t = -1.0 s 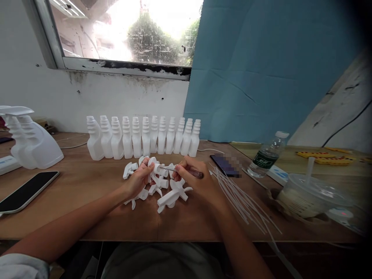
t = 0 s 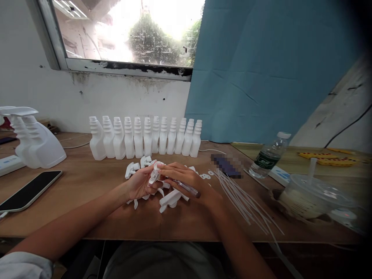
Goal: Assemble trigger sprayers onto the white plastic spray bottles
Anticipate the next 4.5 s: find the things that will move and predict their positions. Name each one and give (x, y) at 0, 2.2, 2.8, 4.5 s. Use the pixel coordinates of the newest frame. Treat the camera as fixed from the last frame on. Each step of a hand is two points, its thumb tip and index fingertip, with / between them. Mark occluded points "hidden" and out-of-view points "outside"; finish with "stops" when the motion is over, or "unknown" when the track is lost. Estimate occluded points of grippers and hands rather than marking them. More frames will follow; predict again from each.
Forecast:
clear-handled screwdriver: (183, 186) (220, 160) (230, 158) (270, 162)
white trigger sprayer: (155, 173) (139, 194) stops
white plastic spray bottle: (28, 148) (28, 142) (152, 145) hidden
white trigger sprayer: (9, 113) (4, 114) (204, 152) (253, 145)
left hand: (160, 164)/(160, 173) (64, 146)/(47, 139) (144, 155)/(150, 153) unknown
right hand: (170, 180)/(156, 172) (206, 160)/(208, 166) (217, 148)/(198, 159) (244, 142)/(253, 145)

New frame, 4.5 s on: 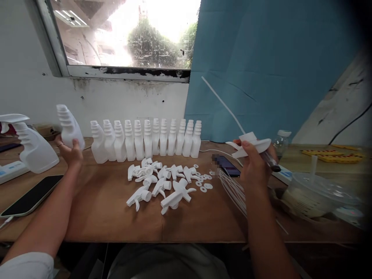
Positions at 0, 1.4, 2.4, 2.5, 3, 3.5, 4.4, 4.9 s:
clear-handled screwdriver: (270, 161) (192, 182) (227, 161) (224, 162) (196, 201) (194, 207) (189, 217) (187, 213)
white trigger sprayer: (250, 145) (180, 163) (141, 177) (142, 181) (149, 192) (150, 198) (148, 204) (148, 207)
thin white dip tube: (223, 105) (183, 134) (241, 190) hidden hidden hidden hidden hidden
right hand: (243, 141)/(252, 144) (181, 170)/(184, 149) (226, 165)/(226, 167) (219, 161)/(221, 164) (175, 194)/(180, 193) unknown

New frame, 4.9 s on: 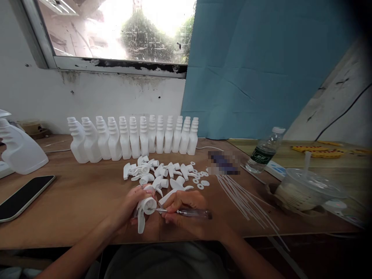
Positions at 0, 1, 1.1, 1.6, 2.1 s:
clear-handled screwdriver: (186, 212) (173, 223) (183, 214) (182, 220) (186, 217)
white trigger sprayer: (145, 207) (146, 190) stops
left hand: (154, 189)/(150, 201) (145, 178)/(148, 191) (144, 179)/(150, 187) (143, 180)/(151, 185) (147, 186)/(153, 182)
right hand: (168, 219)/(170, 218) (164, 213)/(164, 220) (166, 206)/(169, 208) (166, 206)/(161, 200) (169, 200)/(157, 191)

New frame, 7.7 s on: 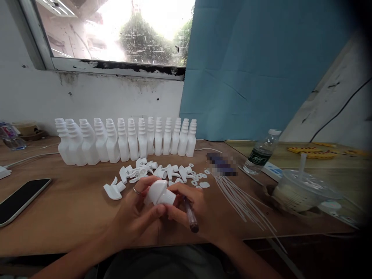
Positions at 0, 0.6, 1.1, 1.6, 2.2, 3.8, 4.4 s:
clear-handled screwdriver: (191, 215) (193, 211) (193, 210) (190, 213) (207, 206) (240, 167) (238, 179)
white trigger sprayer: (159, 194) (148, 193) (150, 199) (148, 196) (143, 195) (124, 215) (114, 214)
left hand: (161, 209)/(159, 184) (149, 182)/(148, 191) (153, 192)/(149, 191) (147, 184)/(147, 190) (144, 187)/(144, 186) (139, 212)/(145, 213) (147, 227)/(156, 229)
right hand: (164, 208)/(164, 197) (173, 208)/(178, 206) (171, 203)/(176, 215) (171, 204)/(175, 214) (186, 190)/(176, 185) (240, 179)/(241, 181) (242, 177)/(245, 179)

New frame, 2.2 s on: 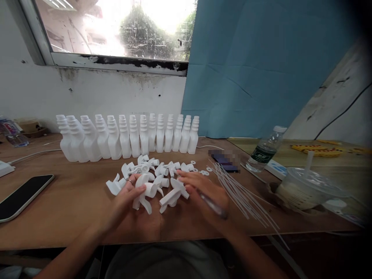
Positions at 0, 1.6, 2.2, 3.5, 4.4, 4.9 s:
clear-handled screwdriver: (210, 203) (242, 164) (240, 176) (245, 184) stops
white trigger sprayer: (145, 191) (127, 212) (116, 211) (119, 208) stops
white trigger sprayer: (170, 199) (170, 199) (170, 199) (162, 198) (162, 199) (165, 196)
left hand: (146, 184)/(146, 183) (141, 209)/(147, 210) (149, 223)/(158, 225) outside unknown
right hand: (189, 187)/(179, 182) (242, 176)/(243, 178) (244, 175)/(248, 176) (176, 203)/(169, 186) (183, 195)/(178, 181) (206, 186)/(200, 183)

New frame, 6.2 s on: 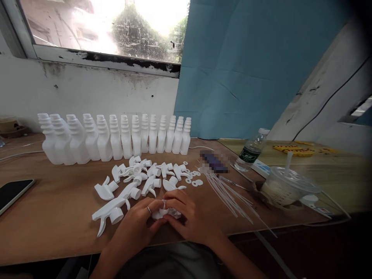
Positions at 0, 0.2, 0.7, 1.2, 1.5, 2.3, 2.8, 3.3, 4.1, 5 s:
thin white dip tube: hidden hidden hidden hidden hidden (235, 195) (188, 163) (192, 155) (183, 155) (163, 165)
left hand: (162, 218)/(165, 209) (162, 217)/(167, 209) (162, 217)/(168, 212) (164, 217)/(168, 214) (162, 218)/(165, 215) (161, 216)/(167, 208) (159, 218)/(165, 202) (160, 218)/(164, 204) (161, 216)/(158, 213) (163, 218)/(161, 211)
right hand: (168, 215)/(163, 209) (169, 215)/(164, 208) (169, 216)/(160, 206) (169, 215)/(164, 211) (176, 210)/(169, 202) (219, 183)/(220, 186) (190, 163)/(187, 166) (177, 164)/(180, 184) (170, 172)/(176, 191) (155, 180)/(163, 197)

